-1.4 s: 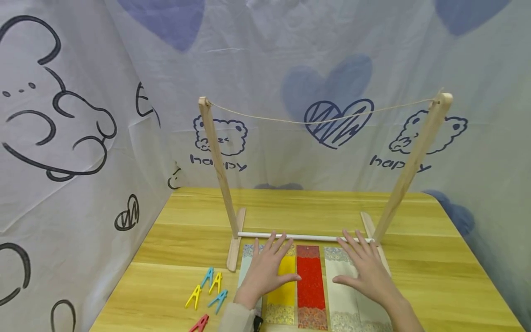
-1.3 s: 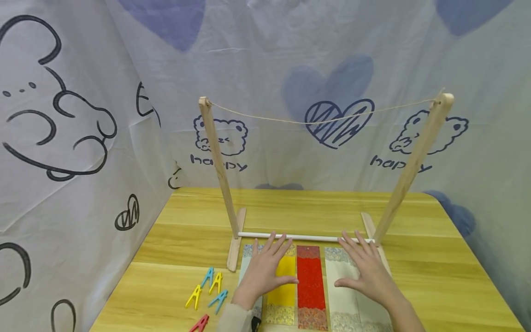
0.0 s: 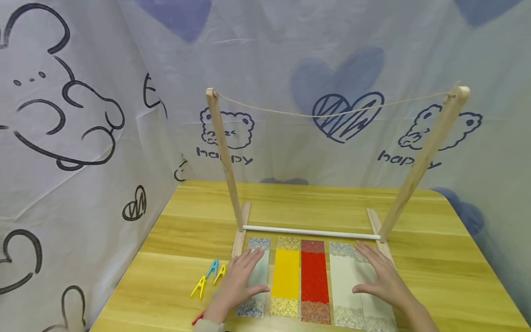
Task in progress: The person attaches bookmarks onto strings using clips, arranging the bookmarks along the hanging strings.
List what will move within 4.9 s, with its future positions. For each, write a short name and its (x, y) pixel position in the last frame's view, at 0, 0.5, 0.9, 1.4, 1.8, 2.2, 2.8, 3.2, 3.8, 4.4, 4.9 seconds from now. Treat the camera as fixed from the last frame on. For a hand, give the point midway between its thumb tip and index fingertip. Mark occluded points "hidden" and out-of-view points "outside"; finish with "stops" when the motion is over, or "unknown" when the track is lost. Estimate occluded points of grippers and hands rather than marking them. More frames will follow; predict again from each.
red clothespin: (198, 318) (198, 318) (198, 318) (198, 318) (198, 318) (203, 317) (204, 319) (205, 318) (204, 317) (206, 318) (213, 308)
left hand: (265, 265) (246, 267) (235, 272) (219, 287) (213, 297) (209, 306) (209, 306) (211, 308) (212, 308) (210, 308) (216, 299)
right hand: (347, 262) (350, 265) (352, 267) (354, 270) (355, 272) (354, 272) (356, 272) (360, 269) (361, 263) (362, 260) (361, 257)

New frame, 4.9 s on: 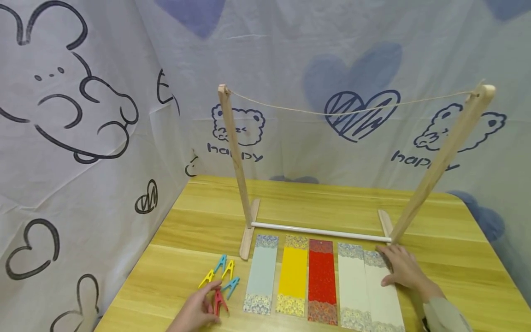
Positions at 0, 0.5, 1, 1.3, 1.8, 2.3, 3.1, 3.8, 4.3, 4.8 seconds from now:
red clothespin: (219, 302) (226, 293) (235, 277) (242, 271) (252, 265) (260, 260) (267, 254) (277, 240) (283, 234) (291, 227)
cream bookmark with patterned ends: (381, 290) (382, 291) (384, 290) (385, 290) (383, 286) (377, 283) (377, 276) (379, 255) (382, 242) (382, 230)
left hand: (223, 294) (230, 286) (238, 272) (244, 267) (252, 258) (259, 250) (269, 246) (275, 233) (278, 223) (285, 218)
right hand: (371, 260) (373, 255) (383, 250) (383, 251) (385, 245) (385, 245) (386, 237) (390, 220) (395, 209) (397, 199)

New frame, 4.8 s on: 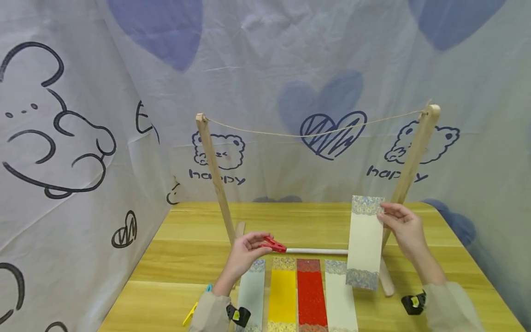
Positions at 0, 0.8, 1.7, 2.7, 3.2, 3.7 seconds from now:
red clothespin: (275, 245) (283, 217) (307, 183) (339, 144) (352, 121) (366, 114)
cream bookmark with patterned ends: (365, 242) (369, 218) (379, 193) (388, 182) (393, 181) (393, 178)
left hand: (269, 237) (275, 211) (297, 179) (326, 141) (340, 119) (356, 110)
right hand: (376, 209) (377, 183) (393, 160) (401, 146) (404, 142) (404, 141)

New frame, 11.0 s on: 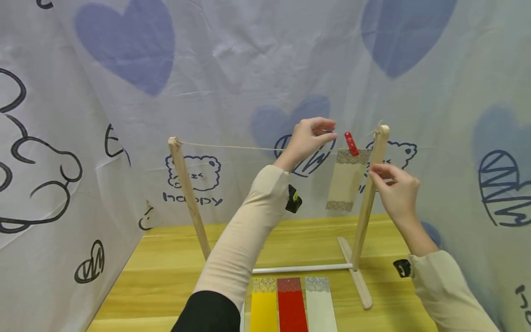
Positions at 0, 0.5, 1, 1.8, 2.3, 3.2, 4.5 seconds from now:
left hand: (332, 131) (315, 140) (301, 152) (285, 180) (274, 199) (258, 225) (230, 260)
right hand: (365, 169) (360, 178) (355, 190) (342, 216) (341, 226) (329, 241) (316, 275)

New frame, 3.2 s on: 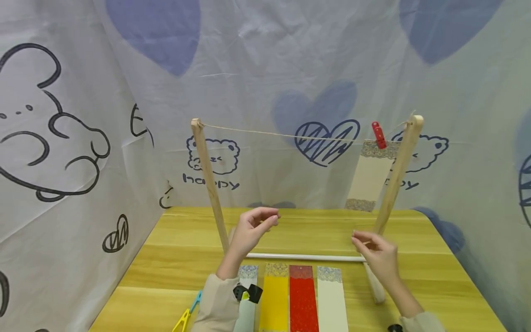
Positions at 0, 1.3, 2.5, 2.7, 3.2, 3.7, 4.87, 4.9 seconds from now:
left hand: (275, 213) (246, 244) (225, 286) (217, 293) (212, 309) (208, 315) (214, 321) (214, 321)
right hand: (346, 234) (330, 266) (331, 277) stops

